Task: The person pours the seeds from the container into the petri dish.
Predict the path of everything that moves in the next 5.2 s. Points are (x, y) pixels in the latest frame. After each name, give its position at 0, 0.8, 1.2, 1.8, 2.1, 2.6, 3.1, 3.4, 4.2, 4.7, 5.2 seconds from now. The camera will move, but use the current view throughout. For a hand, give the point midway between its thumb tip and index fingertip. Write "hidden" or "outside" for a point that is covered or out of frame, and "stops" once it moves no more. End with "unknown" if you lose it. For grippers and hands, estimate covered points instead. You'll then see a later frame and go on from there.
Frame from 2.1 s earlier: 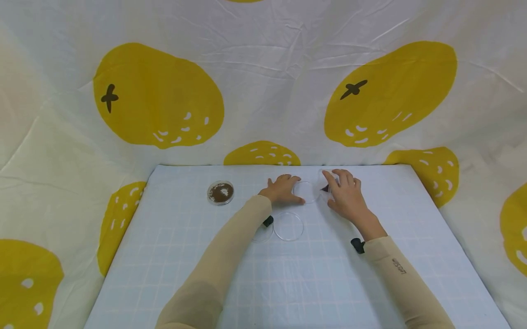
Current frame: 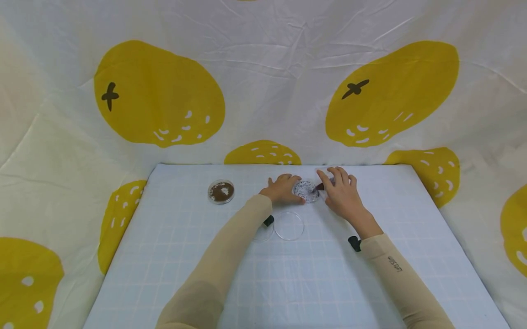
clear plastic seed container: (325, 183) (326, 183) (327, 183) (329, 183) (333, 183) (339, 183) (349, 183) (361, 185) (379, 189) stops
right hand: (324, 186) (324, 185) (325, 186) (332, 184) (336, 184) (350, 183) (359, 185) (372, 187) (389, 191) (389, 191) (389, 183)

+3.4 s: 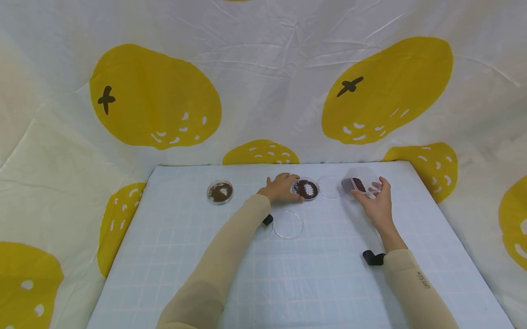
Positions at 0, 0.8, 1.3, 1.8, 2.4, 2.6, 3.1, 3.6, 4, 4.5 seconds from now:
clear plastic seed container: (359, 183) (377, 186) stops
right hand: (370, 184) (387, 188) (387, 188) (387, 180) (359, 176) (349, 177) (337, 185) stops

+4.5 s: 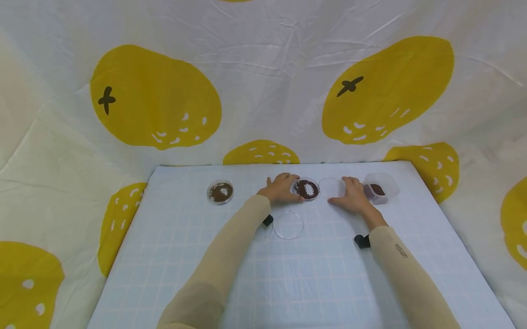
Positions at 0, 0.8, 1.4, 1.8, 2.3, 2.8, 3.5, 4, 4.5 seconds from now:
clear petri dish lid: (332, 188) (334, 191) (331, 189) (326, 186) (323, 185) (321, 184) (311, 183) (306, 185) (304, 186)
right hand: (337, 189) (337, 191) (332, 187) (326, 184) (322, 184) (318, 182) (310, 183) (306, 185) (303, 186)

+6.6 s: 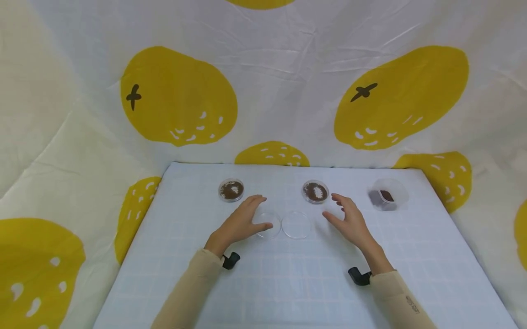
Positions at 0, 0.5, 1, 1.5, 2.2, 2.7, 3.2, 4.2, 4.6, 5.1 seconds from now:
clear plastic seed container: (389, 194) (389, 194) (389, 194) (389, 194) (388, 193) (387, 194) (374, 193) (335, 199) (320, 204) (309, 208)
left hand: (268, 214) (260, 224) stops
right hand: (328, 205) (331, 211) (362, 201) (397, 192) (399, 195) (397, 195) (383, 194) (340, 201) (325, 208) (313, 213)

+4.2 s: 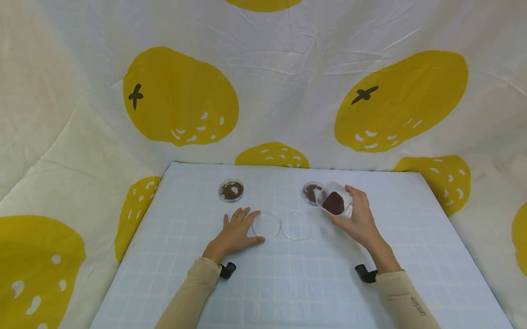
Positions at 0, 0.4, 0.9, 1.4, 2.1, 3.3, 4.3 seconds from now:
clear plastic seed container: (334, 200) (320, 206) (308, 210) (294, 214) (285, 215) stops
right hand: (339, 203) (325, 209) (313, 214) (299, 217) (287, 217) (281, 219) (279, 218)

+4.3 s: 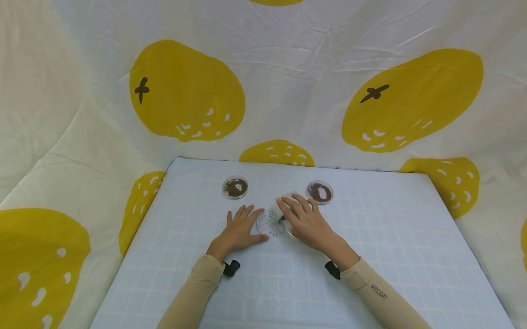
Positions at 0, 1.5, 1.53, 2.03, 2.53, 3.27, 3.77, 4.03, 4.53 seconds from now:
clear plastic seed container: (287, 212) (289, 210) (289, 211) (291, 210) (293, 210) (313, 207) (331, 203) (345, 201) (369, 200)
right hand: (284, 217) (284, 216) (283, 216) (285, 217) (296, 209) (320, 208) (339, 207) (352, 205) (376, 204)

